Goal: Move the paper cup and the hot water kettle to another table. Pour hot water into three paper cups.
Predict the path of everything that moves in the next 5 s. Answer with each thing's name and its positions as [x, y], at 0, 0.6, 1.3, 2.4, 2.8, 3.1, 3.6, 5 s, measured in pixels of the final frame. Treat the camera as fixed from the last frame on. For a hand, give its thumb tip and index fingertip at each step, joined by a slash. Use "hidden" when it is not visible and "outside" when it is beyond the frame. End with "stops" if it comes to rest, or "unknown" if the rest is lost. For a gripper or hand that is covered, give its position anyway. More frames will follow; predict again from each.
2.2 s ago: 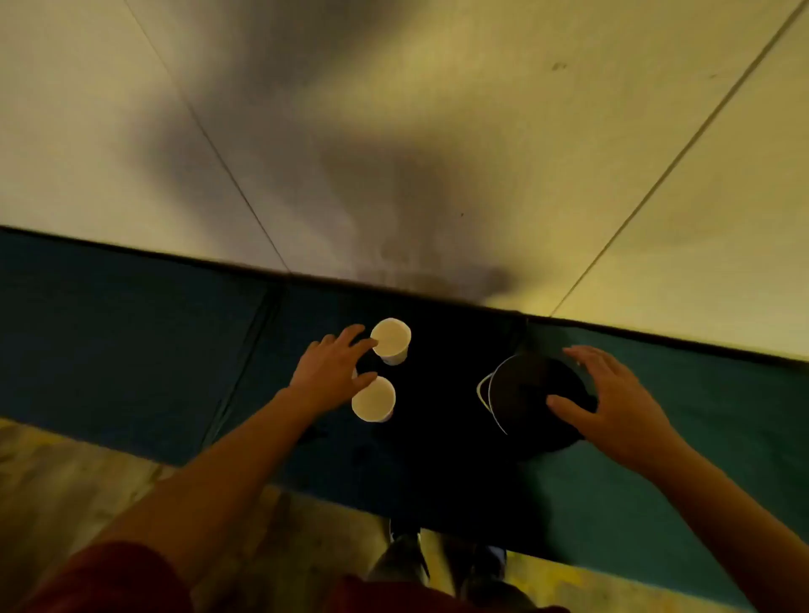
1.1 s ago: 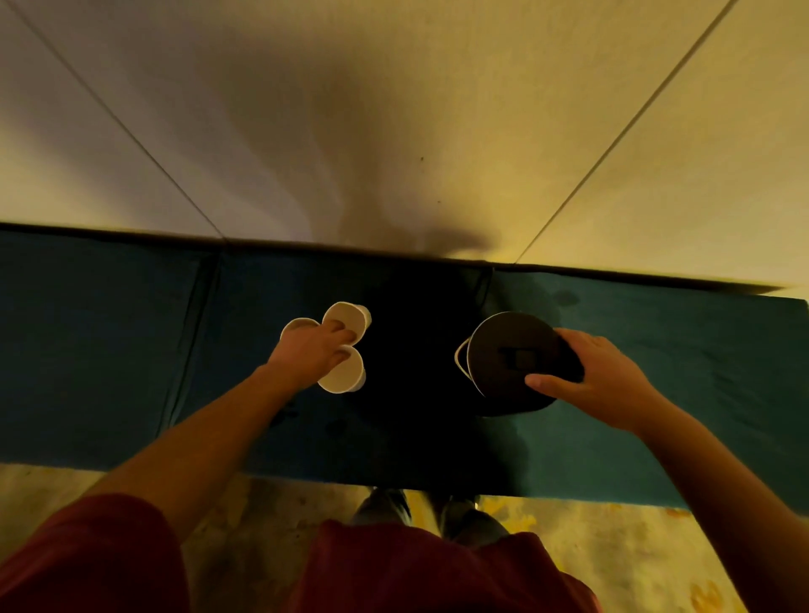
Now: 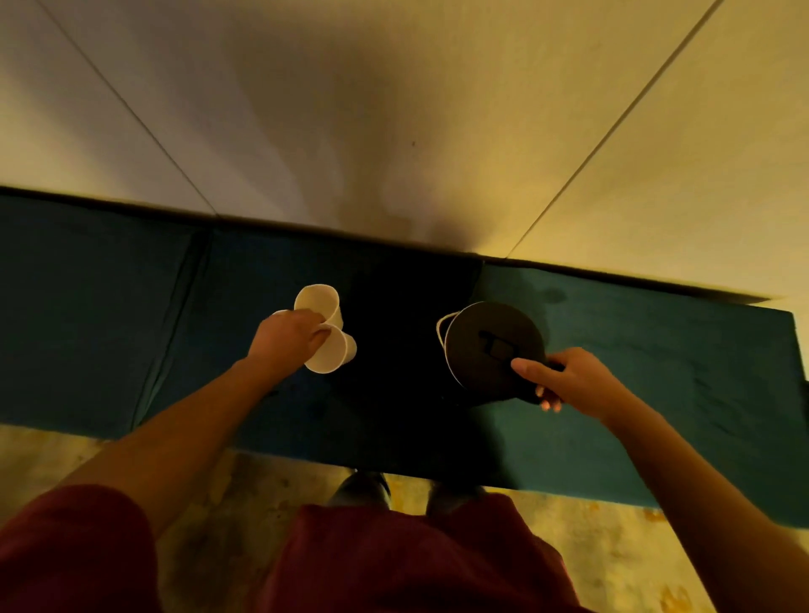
black electric kettle: [493, 353] [495, 373] outside outside outside outside outside outside
white paper cup: [330, 350] [317, 422] outside outside outside outside outside outside
white paper cup: [283, 321] [303, 455] outside outside outside outside outside outside
white paper cup: [319, 306] [277, 392] outside outside outside outside outside outside
left hand: [323, 330]/[314, 332] [298, 404]/[286, 408] outside outside outside outside outside outside
right hand: [516, 365]/[542, 400] [528, 374]/[562, 401] outside outside outside outside outside outside

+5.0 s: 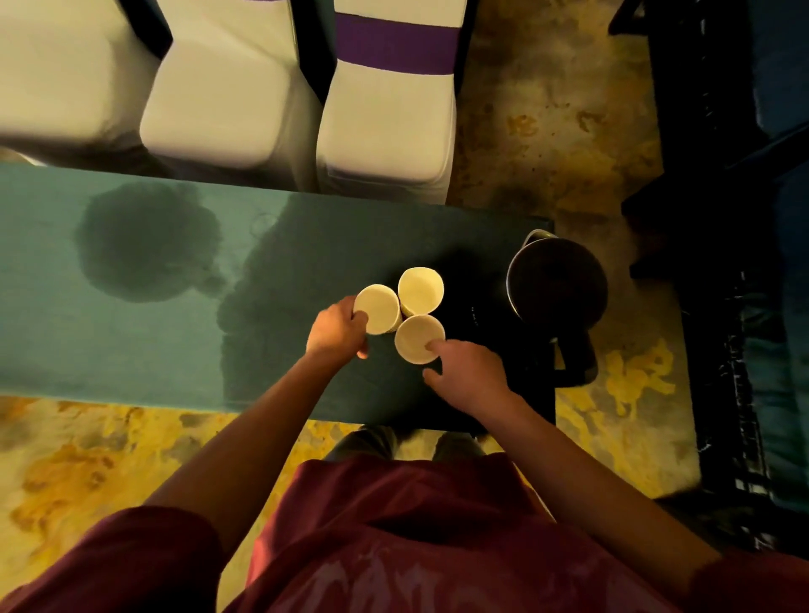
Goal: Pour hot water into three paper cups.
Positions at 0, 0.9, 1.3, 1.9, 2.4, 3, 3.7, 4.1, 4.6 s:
black electric kettle: [544, 293] [544, 293] [544, 293] [562, 342] [546, 418] [537, 429] stops
white paper cup: [420, 340] [448, 369] stops
white paper cup: [377, 310] [352, 347] stops
left hand: [357, 314]/[362, 307] [337, 374]/[332, 384] [434, 389]/[419, 411] [425, 379]/[428, 398] [428, 377]/[426, 396] [431, 378]/[426, 400] [433, 378]/[430, 396] stops
right hand: [422, 367]/[428, 342] [507, 380]/[519, 332] [567, 351]/[559, 358] [618, 374]/[633, 413] [601, 440]/[628, 469] [574, 441]/[600, 464] [551, 421]/[585, 451] [553, 419]/[586, 451] [586, 429]/[605, 457]

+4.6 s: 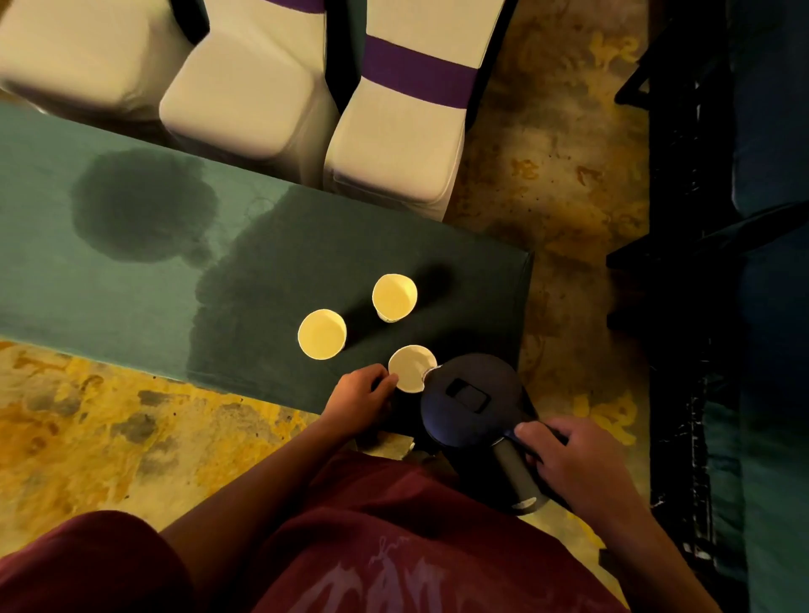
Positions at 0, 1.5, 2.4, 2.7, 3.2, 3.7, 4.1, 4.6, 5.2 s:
black electric kettle: [480, 423] [495, 314] [470, 307] [467, 305] [468, 306] [470, 308] [466, 292] [478, 312] [442, 440]
left hand: [396, 375]/[390, 392] [378, 287]/[383, 271] [379, 275]/[383, 263] [380, 275]/[381, 263] [380, 275]/[384, 264] [381, 277]/[383, 266] [360, 264]/[366, 262] [311, 293]/[309, 293] [301, 341]/[312, 331]
right hand: [522, 429]/[538, 463] [547, 318]/[536, 346] [479, 283]/[500, 313] [472, 279]/[496, 309] [469, 280]/[497, 306] [475, 283]/[496, 313] [508, 281]/[504, 312] [540, 319]/[528, 341] [514, 452]/[503, 482]

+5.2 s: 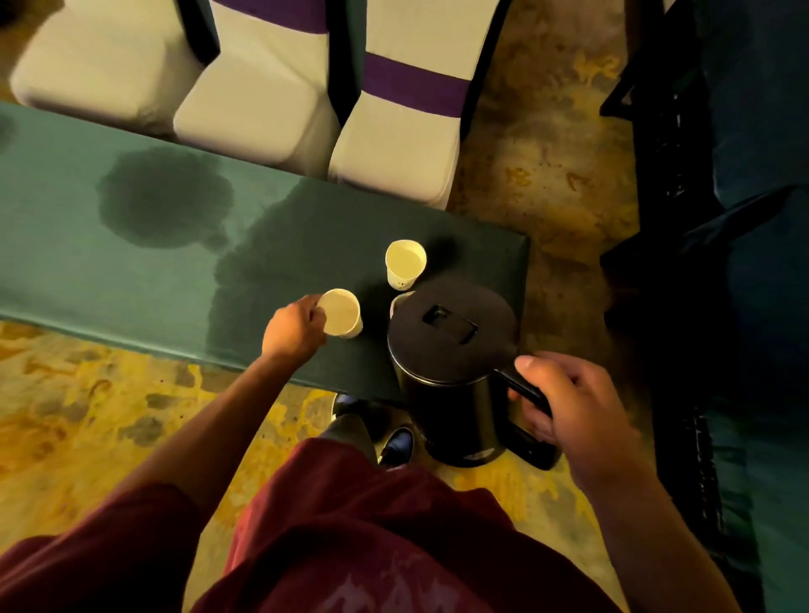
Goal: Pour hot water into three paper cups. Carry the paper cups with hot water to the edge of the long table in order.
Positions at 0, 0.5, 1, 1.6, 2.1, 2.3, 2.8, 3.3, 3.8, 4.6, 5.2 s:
black electric kettle: [455, 367] [383, 382] [364, 394] [359, 399] [356, 397] [360, 397] [364, 400] [364, 383] [435, 379] [513, 269] [512, 278]
white paper cup: [340, 313] [333, 337] [335, 337] [337, 340] [337, 340] [337, 340] [337, 340] [333, 338] stops
left hand: [316, 311]/[326, 304] [311, 333]/[322, 325] [311, 330]/[323, 323] [313, 335]/[324, 329] [312, 334]/[325, 328] [312, 334]/[324, 329] [313, 334]/[323, 329] [309, 325]/[319, 322] [315, 328]/[324, 325] [308, 327]/[316, 336] [295, 338]/[323, 381]
right hand: [521, 362]/[512, 398] [414, 369]/[423, 408] [369, 388]/[378, 402] [351, 375]/[364, 388] [347, 371]/[360, 384] [349, 370]/[362, 383] [359, 372]/[373, 390] [394, 384]/[399, 407] [493, 400]/[492, 428] [557, 274]/[551, 296] [543, 306]/[534, 312]

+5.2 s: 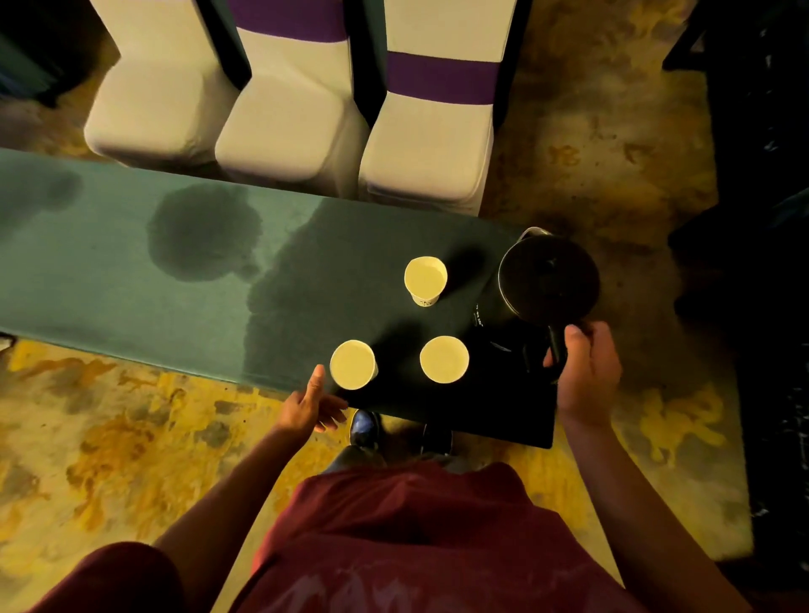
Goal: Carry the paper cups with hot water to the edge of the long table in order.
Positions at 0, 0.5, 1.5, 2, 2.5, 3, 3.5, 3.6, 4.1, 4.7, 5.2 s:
white paper cup: [444, 359] [444, 359] [444, 359] [450, 366] [394, 337] [278, 307] [290, 244] [300, 235] [310, 225] [317, 231] [317, 231]
left hand: [317, 367]/[347, 407] [324, 412]/[328, 452] [418, 385]/[431, 385] unknown
right hand: [572, 329]/[562, 336] [519, 335]/[505, 344] [458, 343]/[446, 336] [467, 343]/[453, 339] [409, 314]/[386, 307] [293, 288]/[272, 282] [296, 225]/[289, 222] [303, 216]/[297, 214] [324, 212]/[319, 212] [330, 210]/[337, 207] [357, 272]/[344, 268]

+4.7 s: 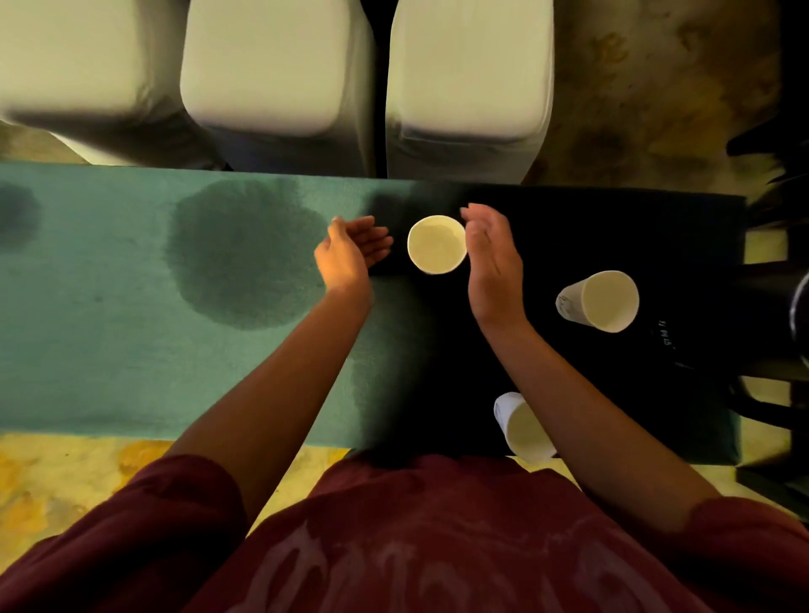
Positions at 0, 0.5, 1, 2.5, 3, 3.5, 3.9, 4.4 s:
white paper cup: [523, 427] [523, 427] [530, 424] [321, 377] [158, 280] [152, 219] [142, 224] [137, 229]
left hand: [341, 226]/[377, 227] [352, 327]/[372, 320] [466, 377]/[481, 368] unknown
right hand: [473, 225]/[468, 212] [576, 340]/[541, 327] [556, 407]/[535, 382] [345, 346]/[323, 347] [166, 254]/[150, 254] [165, 197]/[162, 198] [167, 204]/[166, 205] [199, 260]/[213, 242]

